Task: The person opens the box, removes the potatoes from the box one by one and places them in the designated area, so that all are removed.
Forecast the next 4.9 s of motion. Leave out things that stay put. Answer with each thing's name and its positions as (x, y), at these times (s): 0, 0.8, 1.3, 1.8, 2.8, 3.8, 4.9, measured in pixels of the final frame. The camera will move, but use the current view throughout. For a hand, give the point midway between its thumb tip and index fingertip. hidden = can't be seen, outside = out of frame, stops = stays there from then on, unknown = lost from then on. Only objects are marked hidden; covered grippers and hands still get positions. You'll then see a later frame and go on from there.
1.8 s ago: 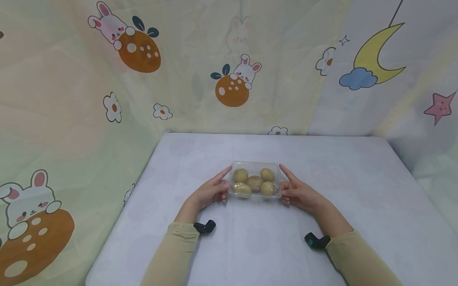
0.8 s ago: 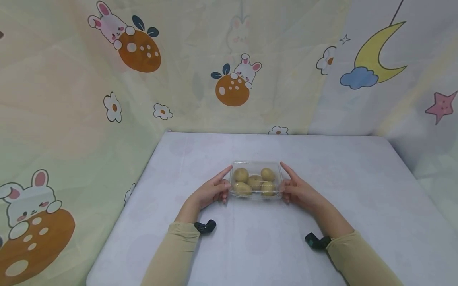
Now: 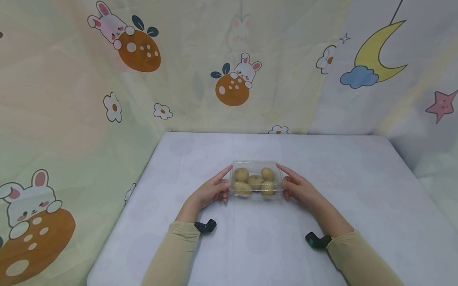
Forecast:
right hand: (281, 174) (281, 163) (280, 153) (279, 148) (279, 145) (277, 152) (279, 155)

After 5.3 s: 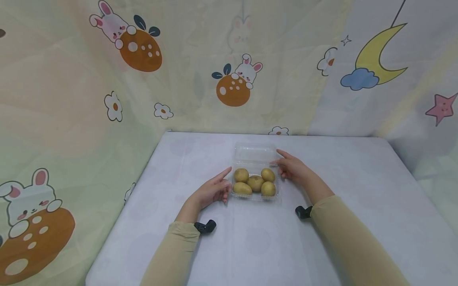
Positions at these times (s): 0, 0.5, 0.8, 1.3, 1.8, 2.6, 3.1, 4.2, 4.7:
right hand: (279, 155) (284, 152) (280, 152) (274, 176) (272, 185) (271, 190) (270, 190) (270, 190) (269, 186)

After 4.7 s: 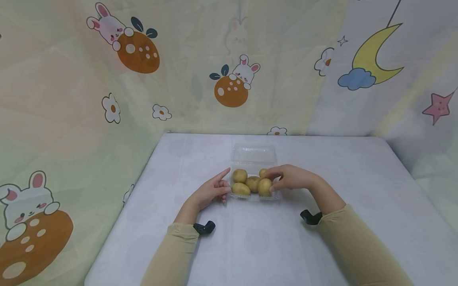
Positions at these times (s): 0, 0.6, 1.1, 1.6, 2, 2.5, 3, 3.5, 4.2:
small yellow potato: (266, 187) (271, 177) (281, 168) (287, 164) stops
right hand: (267, 186) (275, 176) (284, 167) (291, 164) (292, 163) (293, 162) (295, 161) (292, 167) (291, 167)

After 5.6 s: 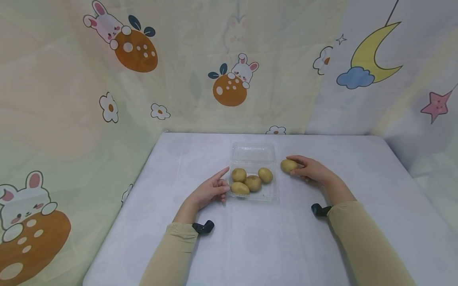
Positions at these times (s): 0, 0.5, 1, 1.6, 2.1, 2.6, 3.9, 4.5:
small yellow potato: (265, 175) (265, 175) (265, 175) (265, 175) (265, 175) (265, 175) (267, 177) (268, 185)
right hand: (291, 166) (290, 166) (291, 165) (289, 159) (280, 163) (272, 169) (269, 176) (269, 182)

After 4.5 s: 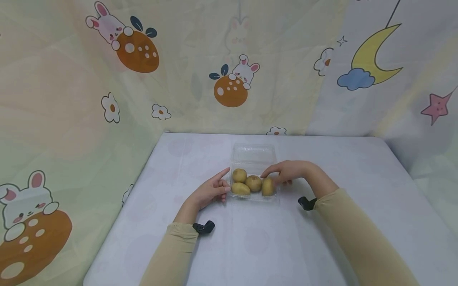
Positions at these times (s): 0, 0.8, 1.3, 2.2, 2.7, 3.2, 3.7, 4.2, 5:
small yellow potato: (268, 186) (268, 187) (268, 187) (268, 187) (268, 185) (269, 179) (274, 170) (285, 166) (304, 163)
right hand: (269, 183) (268, 186) (268, 186) (268, 186) (269, 183) (271, 177) (276, 170) (288, 165) (308, 162)

